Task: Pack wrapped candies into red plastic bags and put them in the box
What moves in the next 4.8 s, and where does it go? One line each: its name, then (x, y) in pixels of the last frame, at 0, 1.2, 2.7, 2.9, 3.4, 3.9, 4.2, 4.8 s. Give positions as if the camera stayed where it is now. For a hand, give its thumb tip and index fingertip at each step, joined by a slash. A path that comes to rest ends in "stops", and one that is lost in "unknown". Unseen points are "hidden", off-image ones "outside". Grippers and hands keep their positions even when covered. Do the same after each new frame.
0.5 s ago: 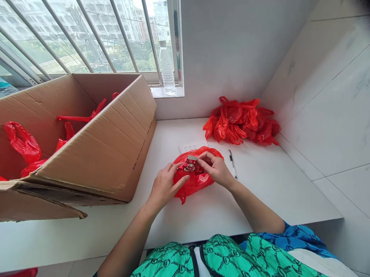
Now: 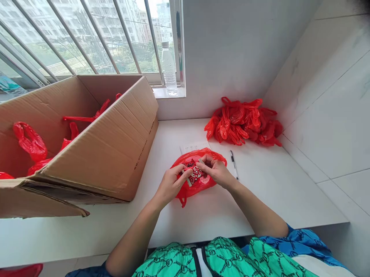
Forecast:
red plastic bag of candies: (195, 173) (198, 175) (199, 165) (198, 169) (197, 171) (202, 174) (198, 177) (197, 177)
left hand: (191, 169)/(188, 179) (172, 158)/(177, 167) (193, 140)/(201, 143) (197, 146)/(202, 150) (176, 154)/(177, 155) (201, 170)/(200, 159) (197, 172)/(196, 159) (196, 174)/(197, 163)
right hand: (198, 165)/(203, 169) (227, 141)/(230, 143) (204, 149)/(201, 152) (204, 148)/(202, 148) (229, 170)/(238, 178) (204, 179)/(199, 154) (201, 175)/(197, 158) (201, 176)/(196, 161)

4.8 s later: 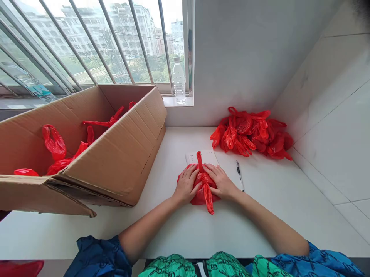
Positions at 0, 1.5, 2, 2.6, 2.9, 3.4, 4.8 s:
red plastic bag of candies: (201, 186) (83, 145) (83, 142) stops
red plastic bag of candies: (217, 136) (217, 136) (217, 136) (217, 136) (219, 135) (206, 164) (205, 166)
left hand: (201, 183)/(202, 171) (75, 123)/(62, 125) unknown

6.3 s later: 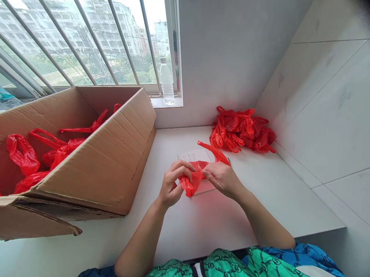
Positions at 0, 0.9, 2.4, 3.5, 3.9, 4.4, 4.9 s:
red plastic bag of candies: (197, 174) (195, 177) (208, 174) (202, 182) (205, 179) (201, 183) (201, 182)
dark red and white wrapped candy: hidden hidden hidden hidden (208, 162) (202, 167) (201, 172)
left hand: (185, 180)/(189, 185) (177, 183)/(176, 191) (213, 196)/(198, 197) (189, 181)/(195, 181) (188, 172)/(192, 168) (198, 171)/(196, 178) (191, 173)/(193, 172)
right hand: (204, 172)/(205, 178) (220, 164)/(216, 171) (219, 174)/(215, 157) (209, 176)/(212, 176) (214, 160)/(215, 163) (210, 166)/(211, 171) (210, 174)/(205, 175)

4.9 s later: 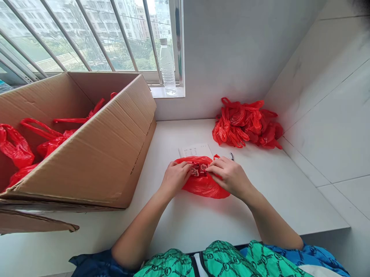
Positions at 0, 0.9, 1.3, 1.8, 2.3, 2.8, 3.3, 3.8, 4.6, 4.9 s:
red plastic bag of candies: (202, 178) (198, 173) (203, 174) (203, 174) (203, 174) (203, 174) (203, 174) (205, 172) (209, 167) (215, 168)
dark red wrapped candy: hidden (192, 160) (199, 164) (199, 167) (203, 168) (200, 166) (213, 170) (215, 169) hidden hidden
left hand: (192, 169)/(194, 167) (187, 160)/(187, 159) (192, 168)/(194, 166) (197, 171)/(196, 169) (195, 172)/(200, 169) (192, 166)/(193, 158) (180, 161)/(182, 155) (174, 186)/(177, 183) (184, 128)/(185, 131) (216, 151)/(213, 132)
right hand: (212, 171)/(207, 172) (208, 167)/(206, 160) (204, 167)/(205, 151) (205, 169)/(203, 166) (212, 162)/(204, 163) (207, 170)/(207, 162) (223, 161)/(220, 153) (227, 156)/(228, 157) (223, 139)/(219, 114) (211, 139)/(200, 133)

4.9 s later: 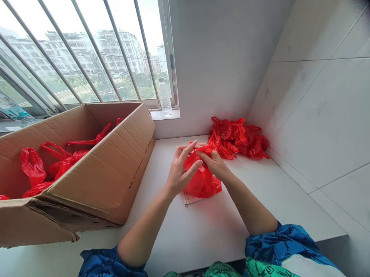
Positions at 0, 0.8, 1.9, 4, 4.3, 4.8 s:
red plastic bag of candies: (202, 175) (197, 181) (197, 187) (50, 140) (69, 165) (69, 165)
left hand: (202, 161)/(200, 146) (194, 165)/(198, 160) (192, 181)/(194, 172) (61, 121)/(46, 128) (74, 153)/(67, 149) unknown
right hand: (198, 152)/(190, 147) (199, 165)/(194, 166) (193, 186)/(193, 167) unknown

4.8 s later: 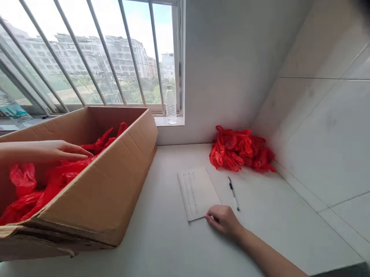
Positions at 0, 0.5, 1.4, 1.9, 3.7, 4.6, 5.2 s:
red plastic bag of candies: (218, 157) (219, 155) (200, 177) (200, 186) (203, 193) (200, 192) (202, 198)
right hand: (208, 216)/(210, 223) (214, 166)/(214, 162) (220, 179)/(215, 179) (204, 191)/(205, 189) (213, 210)/(209, 198) unknown

